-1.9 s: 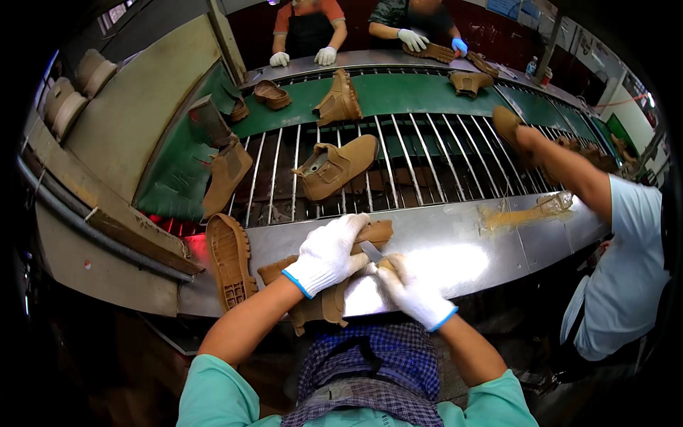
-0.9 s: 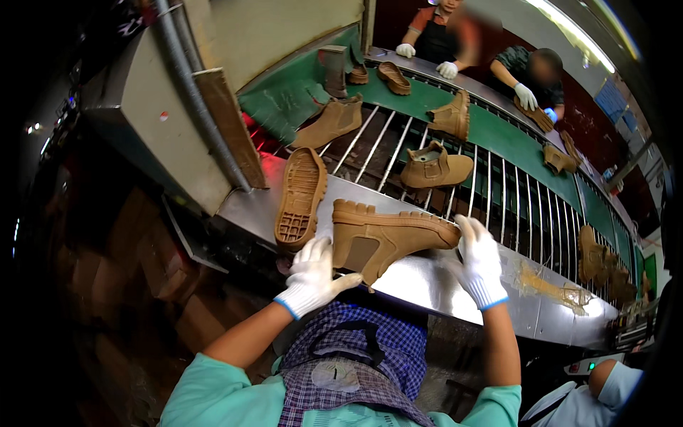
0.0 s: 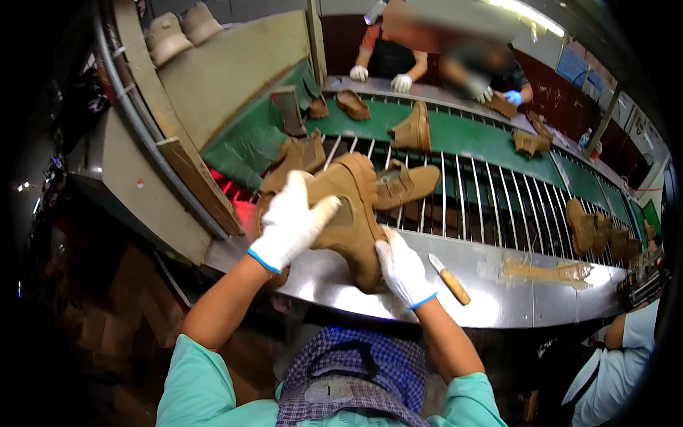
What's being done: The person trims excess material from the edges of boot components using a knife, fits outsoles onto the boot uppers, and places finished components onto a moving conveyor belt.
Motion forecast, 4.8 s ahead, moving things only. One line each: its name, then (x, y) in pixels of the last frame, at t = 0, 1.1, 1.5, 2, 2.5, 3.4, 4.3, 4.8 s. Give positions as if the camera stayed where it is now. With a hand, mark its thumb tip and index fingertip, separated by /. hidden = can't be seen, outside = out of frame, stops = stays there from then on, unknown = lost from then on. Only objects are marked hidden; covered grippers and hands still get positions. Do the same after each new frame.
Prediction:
tan boot with lugged sole: (348, 219) (378, 220) (373, 219) (433, 299) (384, 349) (488, 178) (470, 189) (470, 189)
tan rubber outsole: (267, 230) (267, 230) (267, 230) (267, 230) (267, 230) (273, 235) (286, 251) (291, 262)
tan suede boot upper: (407, 184) (407, 184) (407, 184) (407, 184) (407, 184) (407, 184) (402, 304) (398, 359)
left hand: (334, 201)/(307, 179) (370, 209)/(349, 176) (358, 204)/(338, 176) (410, 331)/(426, 296) (368, 413)/(384, 407) (271, 279)/(256, 253) (284, 208)/(275, 199) (279, 218)/(294, 193)
right hand: (379, 245)/(383, 227) (384, 200)/(410, 156) (384, 234)/(398, 182) (456, 327)/(473, 291) (424, 378)/(413, 349) (435, 189)/(453, 177) (394, 338)/(399, 341) (421, 352)/(397, 347)

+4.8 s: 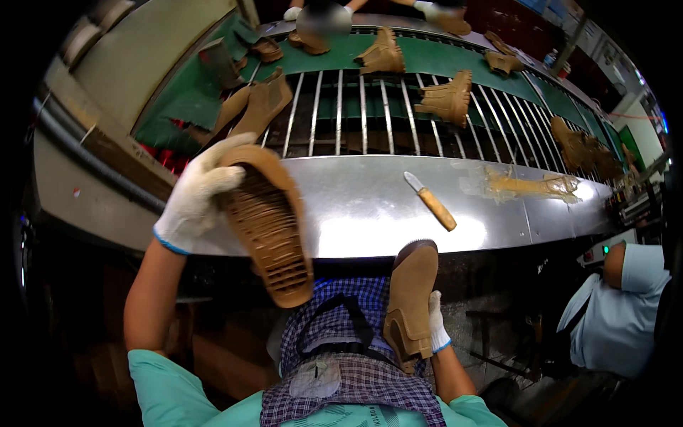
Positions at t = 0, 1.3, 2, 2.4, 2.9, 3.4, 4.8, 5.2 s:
wooden-handled knife: (431, 202) (431, 202) (431, 202) (431, 202) (431, 202) (431, 202) (423, 199) (362, 267)
tan rubber outsole: (268, 225) (362, 303) (362, 292) (363, 296) (364, 297) (365, 299) (353, 220) (347, 225)
tan suede boot upper: (411, 302) (404, 338) (402, 337) (412, 318) (413, 320) (411, 321) (314, 274) (321, 265)
left hand: (240, 171)/(252, 138) (384, 272)/(398, 271) (394, 258)/(410, 261) (401, 263)/(413, 265) (403, 267)/(415, 267) (403, 267)/(415, 268) (346, 196)/(362, 208) (342, 199)/(355, 213)
right hand: (436, 290)/(406, 289) (416, 332)/(396, 336) (413, 332)/(393, 335) (412, 329)/(392, 333) (410, 330)/(388, 331) (414, 328)/(391, 330) (439, 219)/(442, 200) (361, 283)/(357, 285)

